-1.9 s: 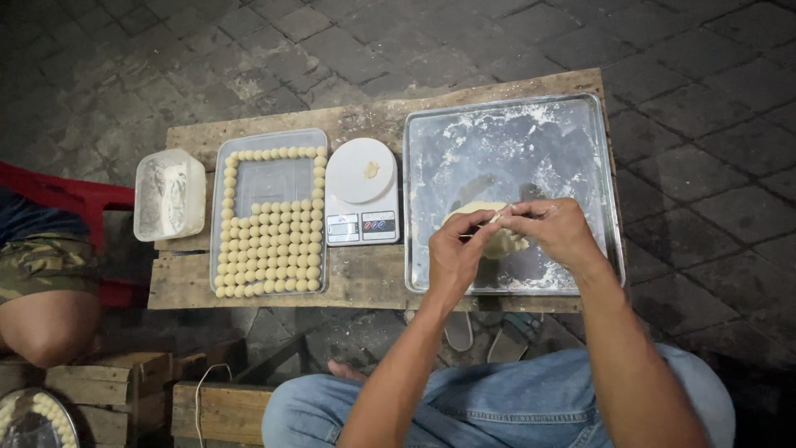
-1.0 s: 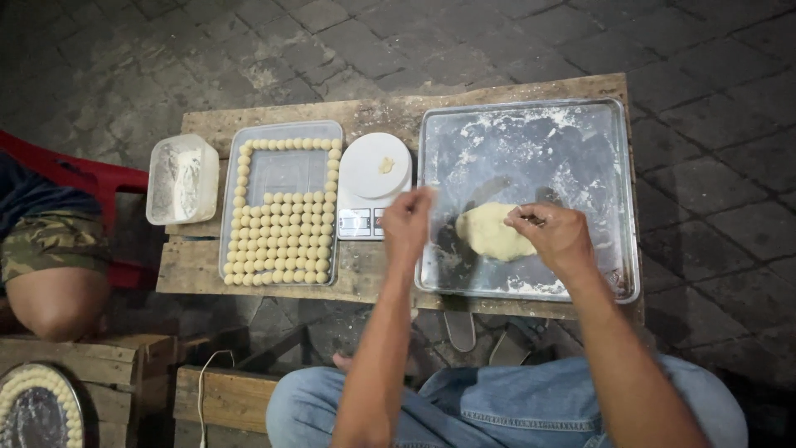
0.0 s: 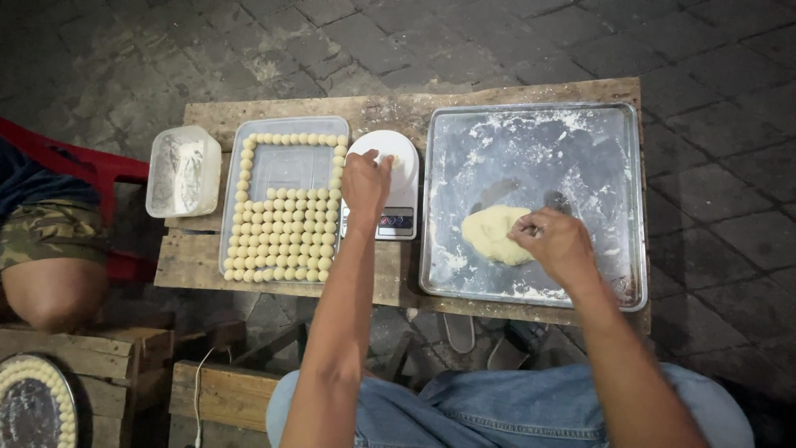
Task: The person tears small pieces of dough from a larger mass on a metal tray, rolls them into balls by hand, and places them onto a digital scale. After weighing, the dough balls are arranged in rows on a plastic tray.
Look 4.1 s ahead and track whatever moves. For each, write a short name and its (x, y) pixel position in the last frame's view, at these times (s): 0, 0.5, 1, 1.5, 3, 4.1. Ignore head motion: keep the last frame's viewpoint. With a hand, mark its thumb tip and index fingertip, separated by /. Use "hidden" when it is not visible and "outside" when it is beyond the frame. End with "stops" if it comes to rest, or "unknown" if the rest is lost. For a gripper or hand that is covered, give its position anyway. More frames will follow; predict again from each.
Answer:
small dough piece: (392, 162) (434, 201) (485, 233) (473, 231) (488, 224) (486, 228)
left hand: (387, 162)/(380, 158) (438, 207)/(436, 200) (483, 242)/(482, 231) (474, 234)/(470, 227) (486, 230)/(489, 229) (480, 229)/(481, 223)
right hand: (513, 236)/(516, 230) (510, 233)/(514, 223) (489, 243)/(493, 225) (478, 239)/(478, 227) (495, 232)/(503, 222) (501, 230)/(505, 225)

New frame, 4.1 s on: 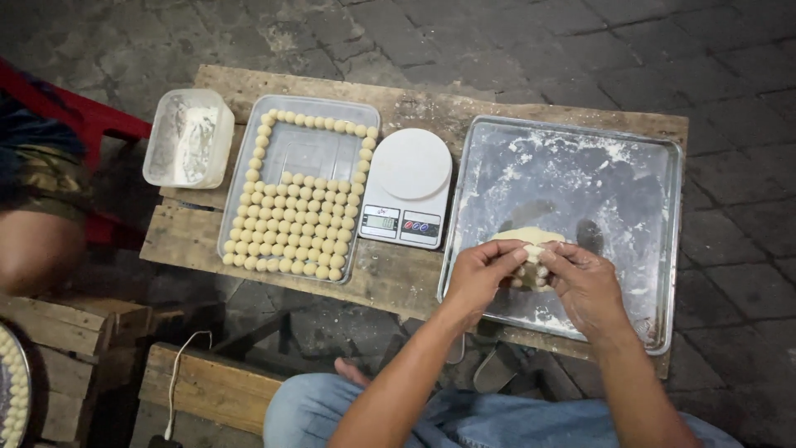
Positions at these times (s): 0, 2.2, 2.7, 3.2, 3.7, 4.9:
small dough piece: (532, 253) (538, 312) (378, 228) (279, 176) hidden hidden
left hand: (525, 252)/(524, 245) (536, 286)/(551, 291) (290, 179)/(292, 161) (258, 182)/(277, 161) (279, 172)/(280, 144) (549, 322)/(558, 277)
right hand: (541, 255)/(545, 249) (552, 281)/(588, 231) (590, 246)/(598, 212) (590, 236)/(599, 210) (600, 239)/(603, 235) (593, 252)/(603, 240)

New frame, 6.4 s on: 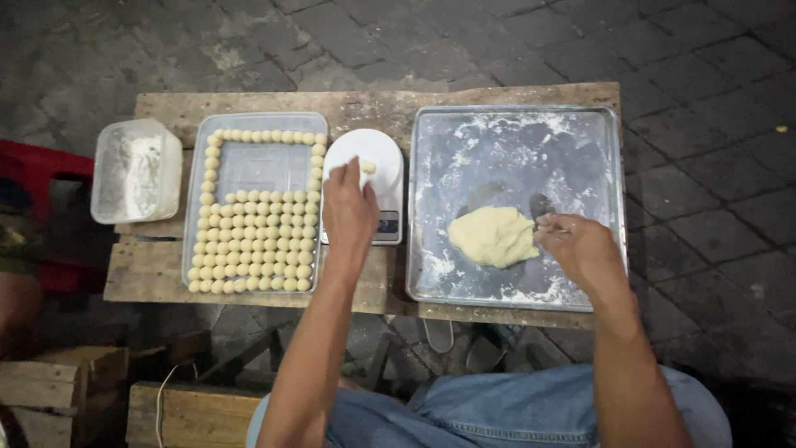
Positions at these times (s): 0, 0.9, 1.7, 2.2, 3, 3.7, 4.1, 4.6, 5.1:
small dough piece: (367, 168) (368, 166) (368, 166) (405, 193) (473, 242) (471, 240) (468, 241) (471, 232) (475, 240)
left hand: (368, 190)/(359, 166) (500, 280)/(522, 255) (482, 225)/(474, 218) (370, 165)/(358, 162) (469, 254)/(467, 238) (464, 234)/(476, 241) (462, 233)/(473, 241) (468, 236)/(465, 226) (469, 234)/(472, 237)
right hand: (536, 237)/(544, 218) (537, 249)/(544, 237) (503, 245)/(513, 219) (510, 229)/(516, 210) (482, 245)/(481, 238) (481, 245)/(480, 231) (470, 250)/(473, 236) (477, 240)/(485, 232) (481, 245)/(491, 237)

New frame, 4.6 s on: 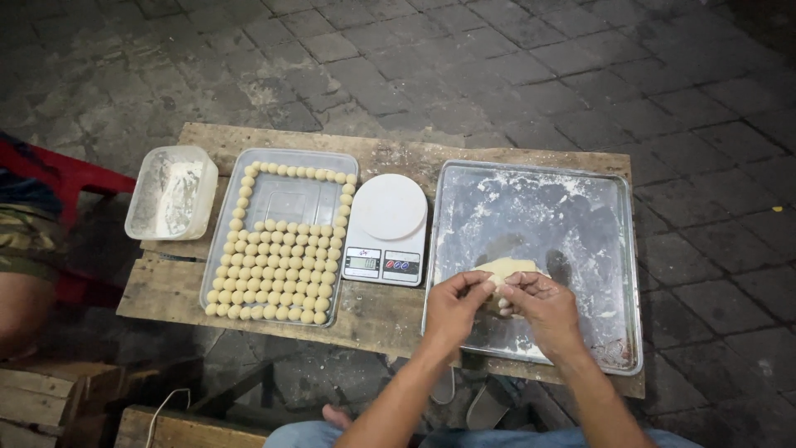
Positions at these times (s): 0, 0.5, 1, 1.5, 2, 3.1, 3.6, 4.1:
left hand: (493, 285)/(490, 274) (493, 283)/(495, 286) (516, 288)/(510, 285) (505, 288)/(496, 270) (494, 282)/(494, 283) (518, 312)/(546, 306) (515, 356)/(523, 312) (501, 295)/(539, 305)
right hand: (500, 289)/(507, 282) (504, 294)/(513, 288) (509, 289)/(514, 286) (511, 290)/(519, 278) (504, 292)/(508, 290) (482, 366)/(486, 314) (510, 344)/(517, 293) (516, 326)/(523, 268)

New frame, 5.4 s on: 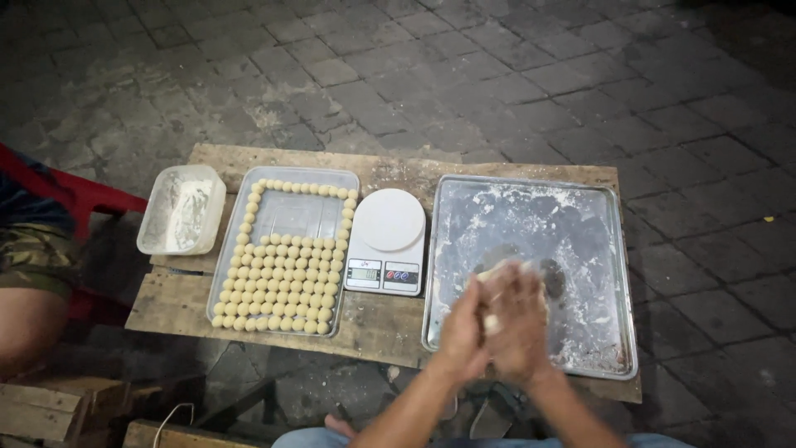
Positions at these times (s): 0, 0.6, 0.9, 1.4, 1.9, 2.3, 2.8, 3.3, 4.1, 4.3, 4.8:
left hand: (483, 282)/(509, 287) (413, 253)/(407, 242) (274, 218)/(266, 202) (236, 238)/(255, 224) (243, 240)/(255, 229) (261, 236)/(264, 232) (235, 245)/(248, 238) (250, 245)/(270, 226) (226, 249)/(242, 217) (227, 257)/(248, 227) (365, 262)/(359, 232)
right hand: (479, 331)/(497, 281) (523, 273)/(530, 273) (533, 267)/(536, 254) (531, 263)/(534, 252) (534, 263)/(538, 251) (532, 263)/(536, 252) (533, 263)/(539, 252) (535, 262)/(540, 251) (560, 254)/(564, 245) (563, 255)/(570, 247) (546, 284)/(552, 271)

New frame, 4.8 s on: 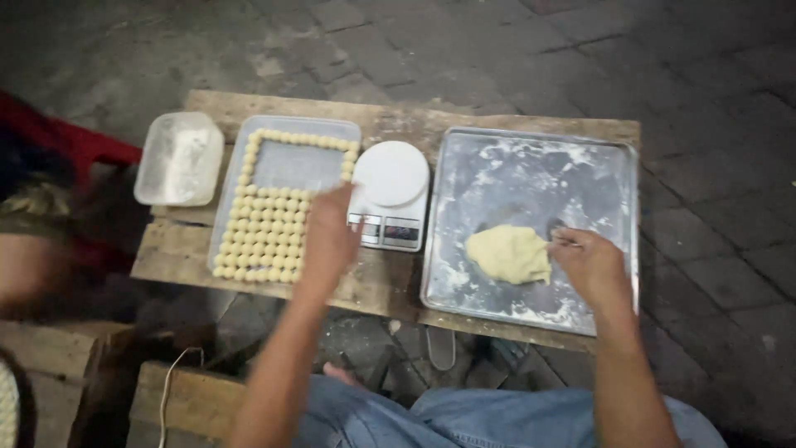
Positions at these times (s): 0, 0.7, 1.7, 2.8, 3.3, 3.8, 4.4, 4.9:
small dough piece: hidden hidden (549, 238) (409, 180) (397, 178) stops
left hand: (364, 219)/(357, 187) (530, 309)/(523, 254) (535, 301)/(523, 250) (408, 184)/(404, 178) (390, 190)/(378, 185) (469, 256)/(467, 254) (476, 264)/(469, 262) (423, 222)/(422, 218)
right hand: (552, 246)/(558, 233) (536, 250)/(545, 238) (547, 241)/(554, 230) (554, 225)/(533, 215) (528, 236)/(526, 224) (534, 234)/(527, 230) (535, 235)/(536, 227) (531, 234)/(534, 230)

